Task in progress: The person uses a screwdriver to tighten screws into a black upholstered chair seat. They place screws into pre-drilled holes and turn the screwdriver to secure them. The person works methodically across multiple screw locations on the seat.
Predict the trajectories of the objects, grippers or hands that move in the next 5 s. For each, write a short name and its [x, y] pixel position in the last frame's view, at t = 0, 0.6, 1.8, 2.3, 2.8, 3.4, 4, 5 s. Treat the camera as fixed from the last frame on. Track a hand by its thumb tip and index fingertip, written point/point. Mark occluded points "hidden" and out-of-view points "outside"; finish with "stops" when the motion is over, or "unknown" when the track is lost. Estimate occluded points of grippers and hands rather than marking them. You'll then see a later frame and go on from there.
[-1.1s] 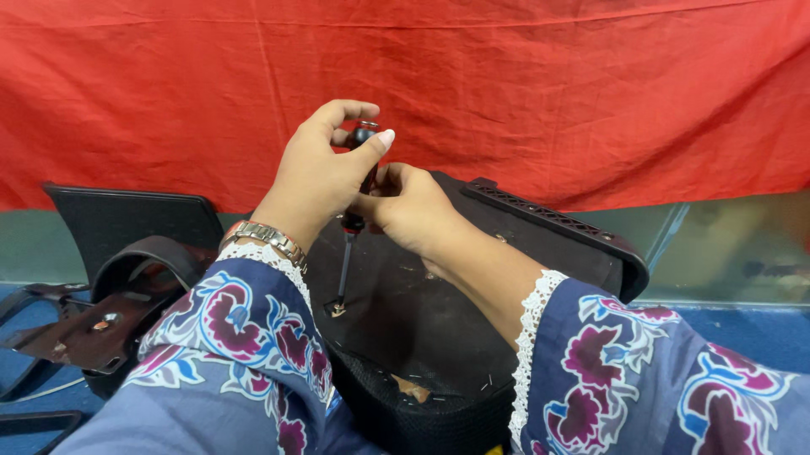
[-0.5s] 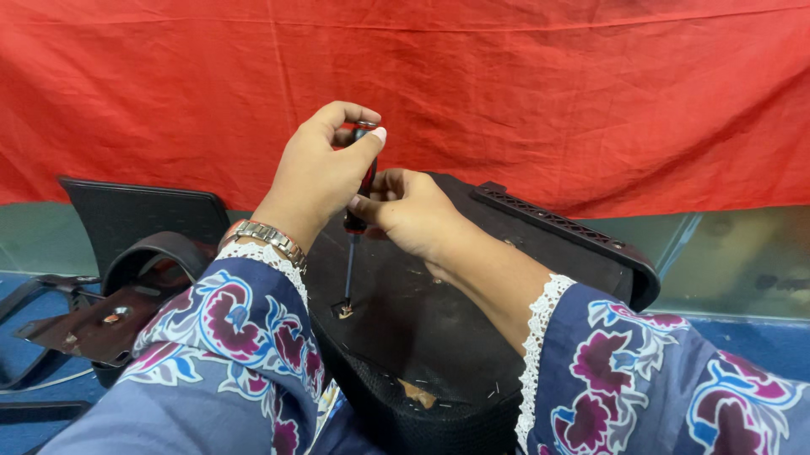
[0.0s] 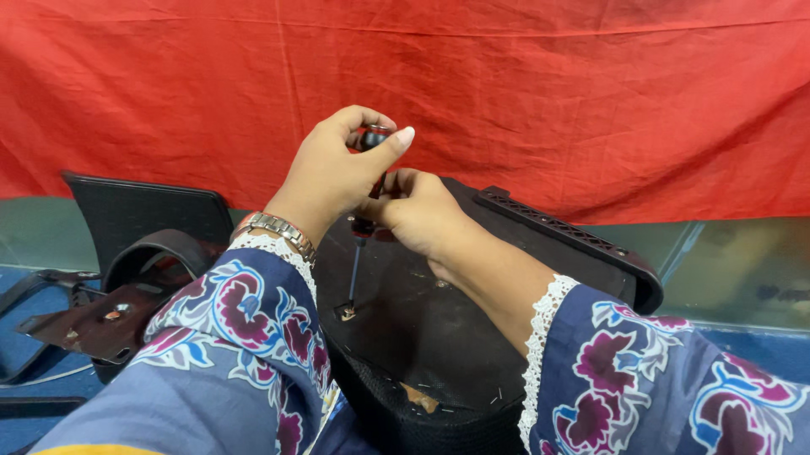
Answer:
left hand: [402, 133]/[390, 132] [398, 152]/[382, 125] [397, 152]/[380, 124] [395, 160]/[371, 132] [400, 149]/[380, 127] [393, 148]/[387, 126] [397, 144]/[385, 131] [382, 140]/[354, 115]
right hand: [354, 201]/[366, 200] [354, 205]/[367, 197] [349, 209]/[375, 203] [349, 212]/[371, 199] [353, 206]/[364, 199] [352, 203]/[357, 201] [354, 199]/[350, 207] [368, 162]/[363, 122]

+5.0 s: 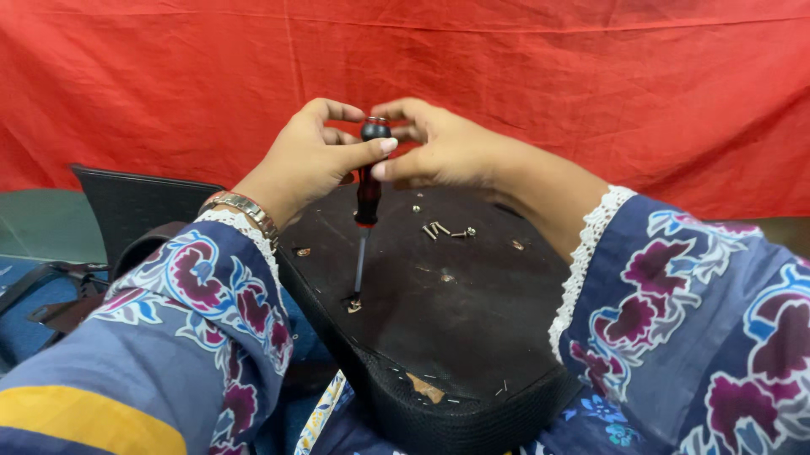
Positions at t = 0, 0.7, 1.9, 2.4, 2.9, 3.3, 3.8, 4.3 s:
black and red screwdriver: [367, 210] [371, 212] [379, 221] [384, 224] [383, 222] [377, 221] stops
left hand: [388, 146]/[362, 122] [393, 173]/[379, 173] [415, 201]/[388, 180] [413, 199]/[382, 178] [410, 204]/[381, 190] [408, 205]/[381, 196] [403, 205]/[377, 185] [401, 200]/[386, 190]
right hand: [374, 166]/[370, 128] [362, 129]/[357, 123] [370, 144]/[414, 153] [388, 148]/[426, 161] [383, 141]/[413, 154] [385, 143]/[419, 148] [366, 143]/[379, 138] [377, 141]/[397, 145]

